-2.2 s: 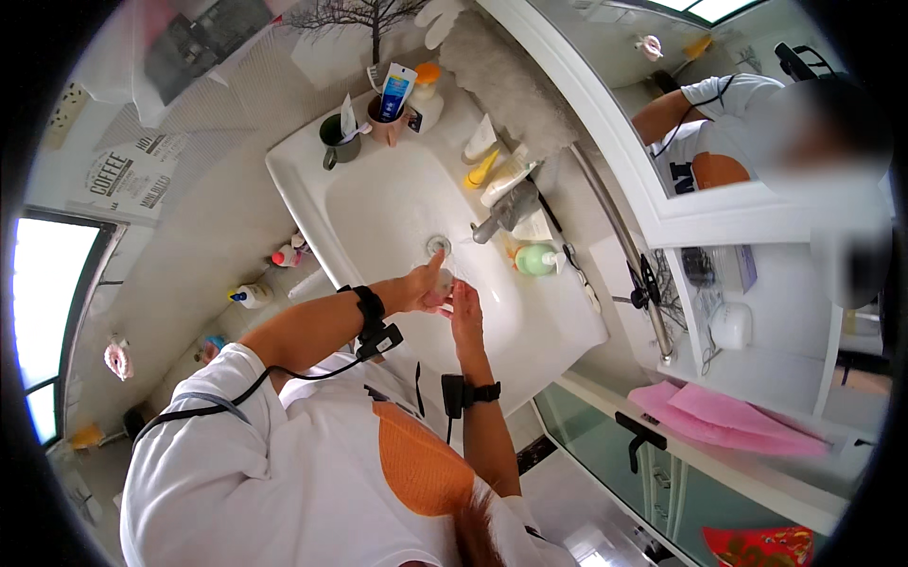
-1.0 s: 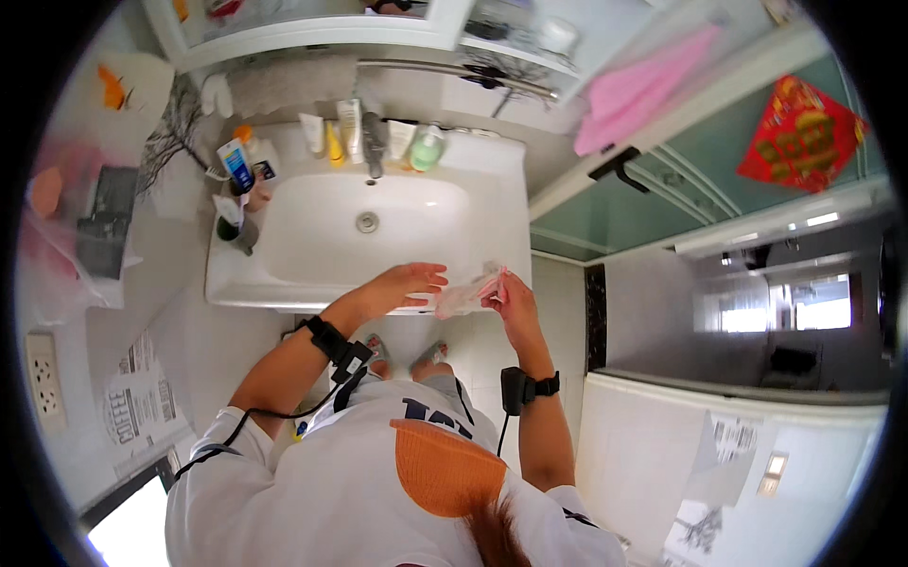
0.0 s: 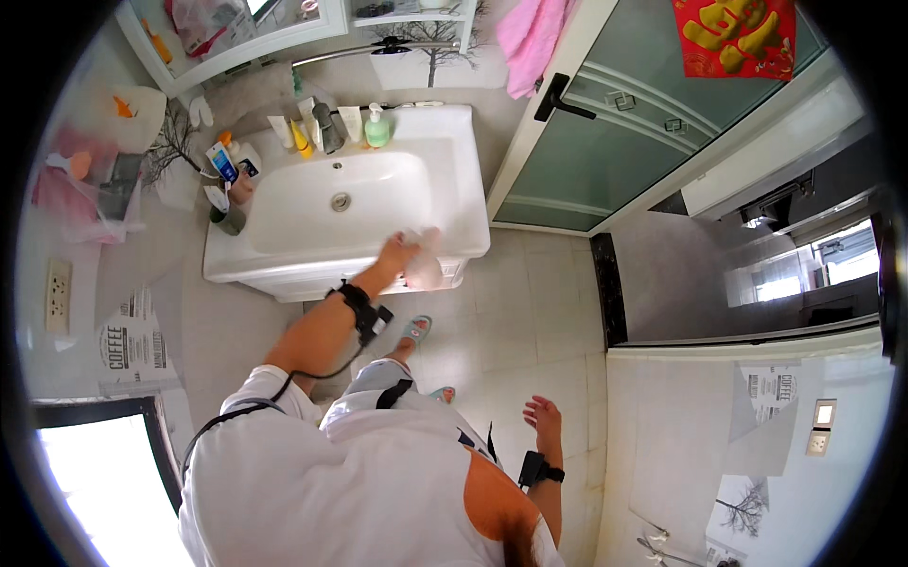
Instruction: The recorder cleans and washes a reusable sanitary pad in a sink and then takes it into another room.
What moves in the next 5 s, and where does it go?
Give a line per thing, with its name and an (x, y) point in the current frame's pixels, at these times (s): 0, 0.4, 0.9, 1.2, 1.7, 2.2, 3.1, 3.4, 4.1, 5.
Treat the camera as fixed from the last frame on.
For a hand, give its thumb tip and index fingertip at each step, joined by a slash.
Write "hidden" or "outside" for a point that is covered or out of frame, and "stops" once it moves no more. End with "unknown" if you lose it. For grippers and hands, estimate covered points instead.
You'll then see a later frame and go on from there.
white cloth with pink trim: (423, 259) (415, 167) (423, 210) (399, 246) (390, 240) (440, 226) (414, 248) (479, 294) (643, 564) (626, 523)
left hand: (415, 241)/(411, 234) (421, 183)/(423, 170) (442, 229)/(442, 203) (407, 268)/(415, 246) (412, 255)/(420, 235) (473, 241)/(468, 221) (433, 262)/(436, 241) (482, 281)/(491, 270) (668, 549)/(660, 555) (628, 524)/(631, 522)
right hand: (536, 403)/(533, 393) (539, 434)/(534, 430) (512, 422)/(509, 416) (506, 413)/(501, 410) (510, 491)/(507, 488) (513, 490)/(511, 487) (509, 481)/(507, 478) (474, 521)/(473, 516) (467, 566)/(467, 561) outside

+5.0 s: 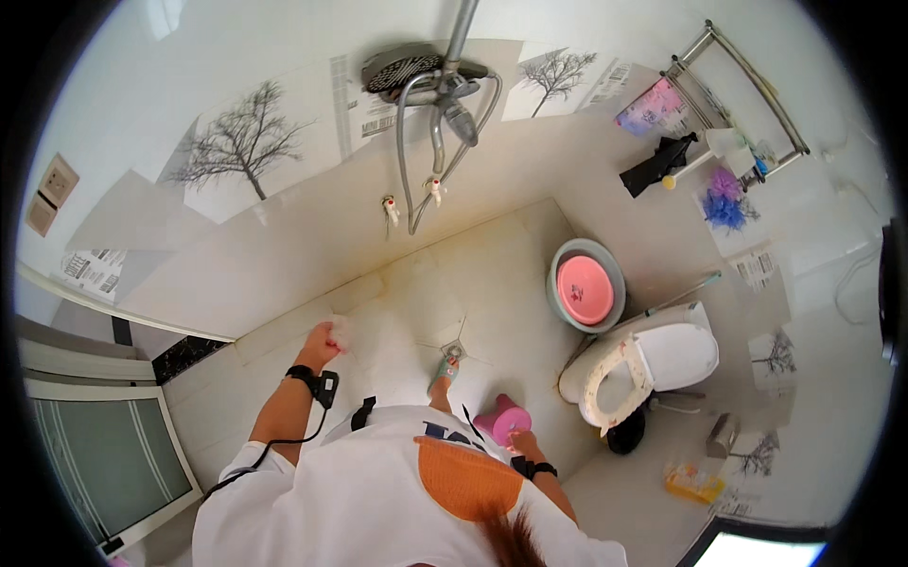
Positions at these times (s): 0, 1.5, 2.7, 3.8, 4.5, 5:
white cloth with pink trim: (338, 335) (432, 250) (426, 229) (422, 225) (418, 225) (427, 217)
left hand: (339, 330)/(339, 321) (445, 254)/(439, 250) (430, 230)/(429, 227) (416, 229)/(418, 224) (417, 230)/(412, 233) (428, 220)/(425, 224)
right hand: (506, 433)/(504, 428) (432, 202)/(430, 194) (419, 220)/(425, 231) (423, 221)/(420, 226) (418, 223)/(420, 232) (429, 218)/(429, 224)

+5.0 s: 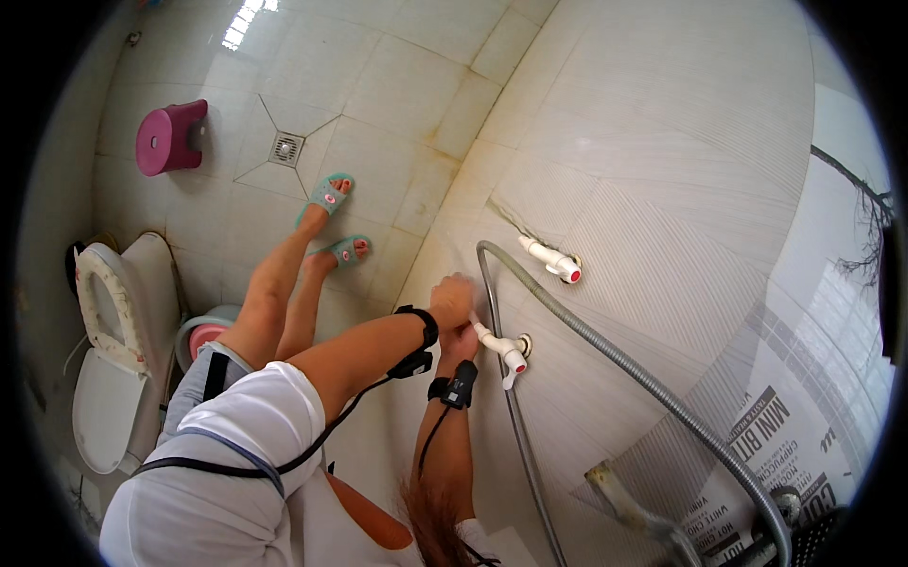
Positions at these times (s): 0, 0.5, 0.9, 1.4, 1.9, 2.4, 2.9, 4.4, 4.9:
white cloth with pink trim: (472, 301) (465, 289) (426, 287) (251, 121) (169, 136) (203, 146) (192, 239) (175, 164) (340, 212)
white tap handle with red dot: (516, 370) (516, 370) (516, 370) (515, 364) (504, 343) (504, 336) (503, 346) (519, 367) (519, 367)
left hand: (467, 298)/(465, 289) (466, 277)/(463, 271) (428, 293)/(439, 274) (234, 138)/(252, 129) (176, 112)/(189, 101) (220, 96)/(227, 108) (196, 192)/(199, 199) (189, 130)/(191, 129) (350, 215)/(368, 187)
right hand: (470, 303)/(461, 294) (470, 326)/(476, 310) (488, 370)/(488, 353) (509, 357)/(497, 350) (495, 338)/(489, 334) (484, 335)/(493, 323) (488, 335)/(505, 323) (437, 381)/(441, 372) (425, 364)/(426, 352)

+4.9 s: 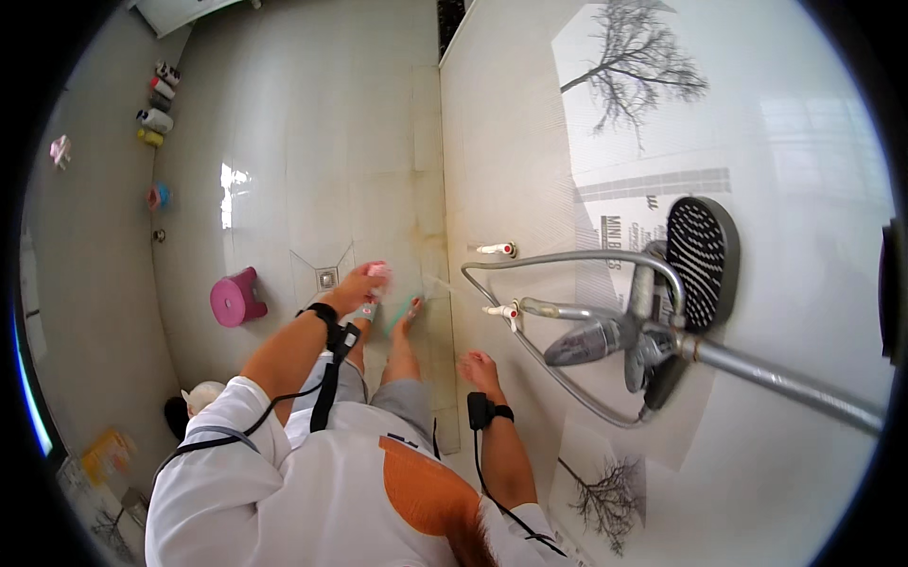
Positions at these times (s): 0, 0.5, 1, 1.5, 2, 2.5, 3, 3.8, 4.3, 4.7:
white cloth with pink trim: (379, 278) (470, 315) (465, 302) (470, 298) (439, 296) (460, 291) (461, 296) (468, 298) (420, 321) (382, 323)
left hand: (384, 276)/(386, 262) (469, 305)/(472, 302) (443, 285)/(447, 292) (472, 307)/(473, 303) (447, 302)/(447, 296) (469, 298)/(472, 298) (476, 303)/(478, 302) (463, 308)/(467, 304) (423, 318)/(428, 321) (371, 322)/(373, 325)
right hand: (467, 352)/(467, 348) (478, 310)/(471, 306) (478, 306)/(479, 300) (486, 307)/(482, 301) (470, 300)/(472, 296) (479, 305)/(480, 303) (484, 307)/(482, 306) (497, 328)/(507, 321) (454, 332)/(472, 309) (386, 325)/(388, 306)

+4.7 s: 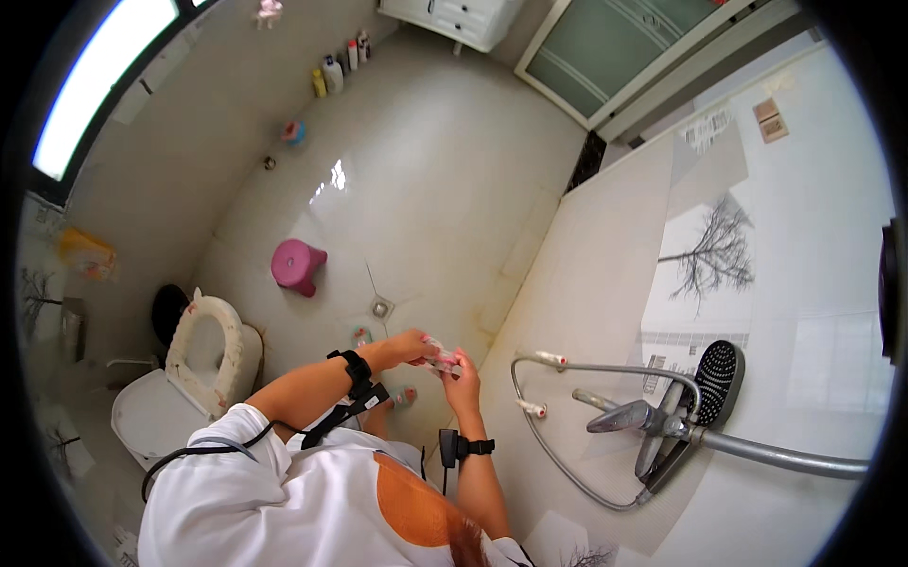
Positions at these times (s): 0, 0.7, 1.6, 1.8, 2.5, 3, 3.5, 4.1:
white cloth with pink trim: (443, 359) (432, 264) (454, 205) (466, 210) (485, 186) (462, 105) (437, 46) outside
left hand: (440, 351)/(436, 356) (422, 243)/(438, 249) (463, 215)/(451, 220) (470, 216)/(455, 220) (485, 199)/(471, 201) (454, 100)/(457, 115) (431, 22)/(434, 31) outside
right hand: (443, 363)/(453, 349) (428, 263)/(437, 252) (468, 171)/(448, 174) (493, 167)/(468, 181) (503, 151)/(483, 163) (471, 98)/(471, 96) (448, 53)/(447, 50) outside

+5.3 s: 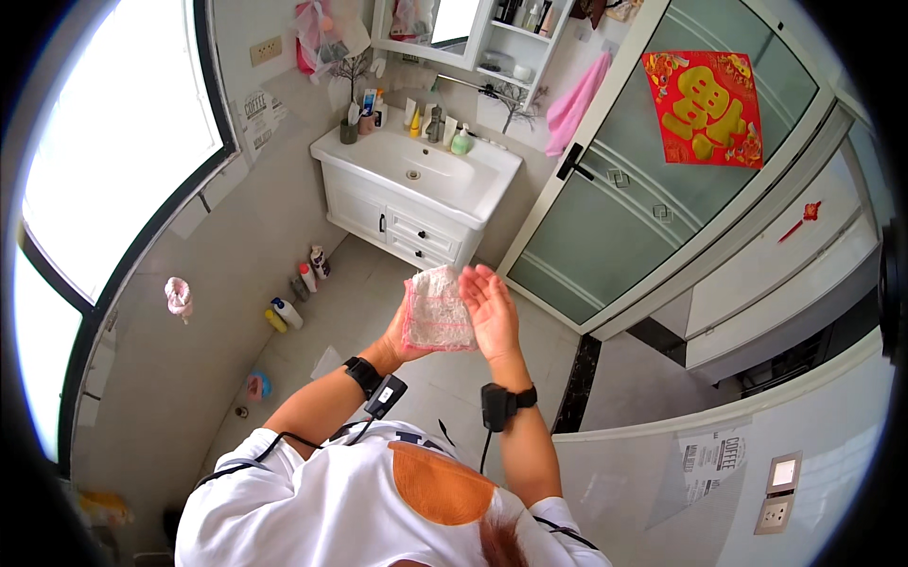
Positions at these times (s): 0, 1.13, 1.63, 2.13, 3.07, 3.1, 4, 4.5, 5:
white cloth with pink trim: (438, 310) (435, 349) (466, 374) (488, 368) hidden hidden (452, 344) hidden hidden
left hand: (410, 275)/(454, 278) (444, 329)/(457, 346) (480, 363)/(488, 347) (494, 381)/(503, 372) (459, 384)/(457, 379) (461, 382)/(459, 377) (457, 366)/(442, 360) (435, 393)/(430, 379) (434, 335)/(433, 334)
right hand: (485, 279)/(469, 270) (458, 341)/(438, 335) (475, 371)/(481, 368) (494, 374)/(505, 363) (469, 384)/(476, 386) (469, 383)/(476, 385) (462, 375)/(464, 346) (447, 370)/(454, 365) (427, 344)/(435, 350)

